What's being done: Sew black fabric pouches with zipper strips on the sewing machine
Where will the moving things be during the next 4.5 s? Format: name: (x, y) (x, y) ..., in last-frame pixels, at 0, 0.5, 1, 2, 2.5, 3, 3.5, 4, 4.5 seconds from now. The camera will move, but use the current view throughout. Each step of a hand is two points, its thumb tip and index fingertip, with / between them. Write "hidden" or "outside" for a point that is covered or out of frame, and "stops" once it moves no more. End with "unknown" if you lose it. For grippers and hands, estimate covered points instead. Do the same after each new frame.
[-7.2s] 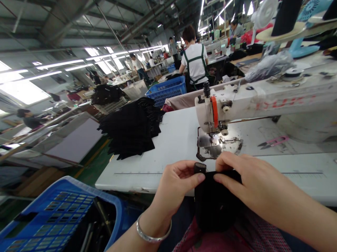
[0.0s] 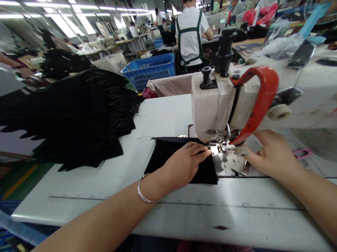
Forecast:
black fabric zipper pouch: (179, 160) (178, 160) (179, 159) (179, 159) (178, 159) (178, 152) (181, 153) (179, 151) (179, 140)
left hand: (198, 162)/(214, 155) (198, 162)/(213, 155) (198, 161)/(213, 155) (201, 161)/(209, 154) (207, 178)/(216, 167) (209, 167)/(214, 163) (210, 171)/(214, 172) (208, 178)/(214, 176) (205, 160)/(211, 159)

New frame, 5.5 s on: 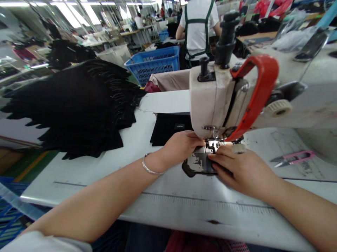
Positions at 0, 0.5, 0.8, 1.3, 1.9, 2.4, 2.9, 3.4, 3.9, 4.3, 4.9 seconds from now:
black fabric zipper pouch: (177, 130) (192, 192) (192, 190) (191, 184) (190, 189) (192, 184) stops
left hand: (200, 143)/(207, 146) (198, 156)/(208, 150) (198, 157)/(209, 151) (177, 172)/(164, 145) (178, 196)/(180, 173) (204, 231)/(220, 220) (213, 234)/(226, 235) (214, 238)/(223, 236) (209, 241)/(221, 237) (210, 195)/(217, 178) (212, 190)/(218, 173)
right hand: (217, 165)/(209, 158) (223, 168)/(210, 163) (221, 169)/(209, 165) (225, 182)/(209, 178) (214, 224)/(210, 221) (223, 240)/(213, 232) (231, 246)/(221, 241) (228, 243)/(224, 241) (230, 244)/(224, 237) (232, 247)/(219, 238) (236, 246)/(216, 242)

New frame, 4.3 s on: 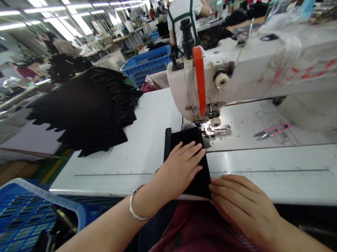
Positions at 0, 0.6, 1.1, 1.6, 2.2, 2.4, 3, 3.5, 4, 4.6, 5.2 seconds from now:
black fabric zipper pouch: (187, 161) (186, 162) (183, 148) (181, 134) (178, 121) (177, 118) (176, 115) (175, 114) (181, 163) (179, 153) (177, 147)
left hand: (201, 168)/(207, 154) (203, 165)/(208, 151) (203, 176)/(206, 163) (195, 162)/(202, 160) (195, 143)/(202, 142) (195, 136)/(200, 136) (194, 129)/(199, 131) (192, 130)/(198, 130) (195, 144)/(201, 136) (194, 139)/(199, 133) (202, 161)/(205, 150)
right hand: (219, 202)/(209, 197) (220, 198)/(207, 200) (212, 180)/(205, 183) (209, 167)/(200, 163) (205, 148)/(200, 143) (206, 145)/(200, 138) (205, 144)/(200, 138) (205, 144)/(200, 141) (213, 144)/(203, 143) (215, 144)/(201, 139) (214, 148)/(205, 148)

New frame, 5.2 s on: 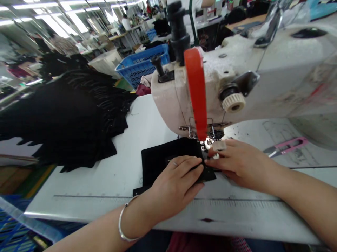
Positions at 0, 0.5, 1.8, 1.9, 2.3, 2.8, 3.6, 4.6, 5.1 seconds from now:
black fabric zipper pouch: (173, 165) (170, 155) (168, 144) (167, 144) (168, 143) (168, 143) (168, 137) stops
left hand: (203, 184)/(206, 170) (199, 175)/(204, 161) (198, 160)/(202, 155) (197, 161)/(201, 156) (199, 158)/(202, 156) (199, 158)/(201, 158) (198, 147)/(200, 150) (198, 145)/(200, 147) (197, 145)/(200, 146)
right hand: (217, 166)/(206, 165) (215, 164)/(202, 157) (214, 160)/(206, 155) (213, 161)/(207, 155) (210, 159)/(206, 155) (210, 158)/(206, 158) (210, 149)/(205, 149) stops

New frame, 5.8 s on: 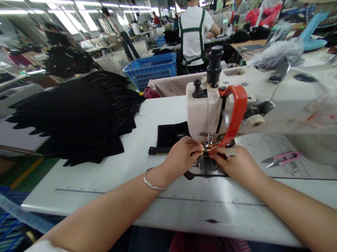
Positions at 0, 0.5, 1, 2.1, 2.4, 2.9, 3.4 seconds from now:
black fabric zipper pouch: (176, 139) (174, 149) (157, 168) hidden hidden hidden hidden
black fabric zipper pouch: hidden hidden hidden (70, 102) (72, 101) (8, 47) (174, 228)
left hand: (202, 152)/(203, 153) (203, 166)/(204, 168) (189, 181)/(185, 179) (68, 105)/(67, 99) (74, 106)/(72, 99) outside (180, 228)/(177, 197)
right hand: (213, 154)/(209, 156) (215, 169)/(209, 171) (219, 162)/(214, 161) unknown

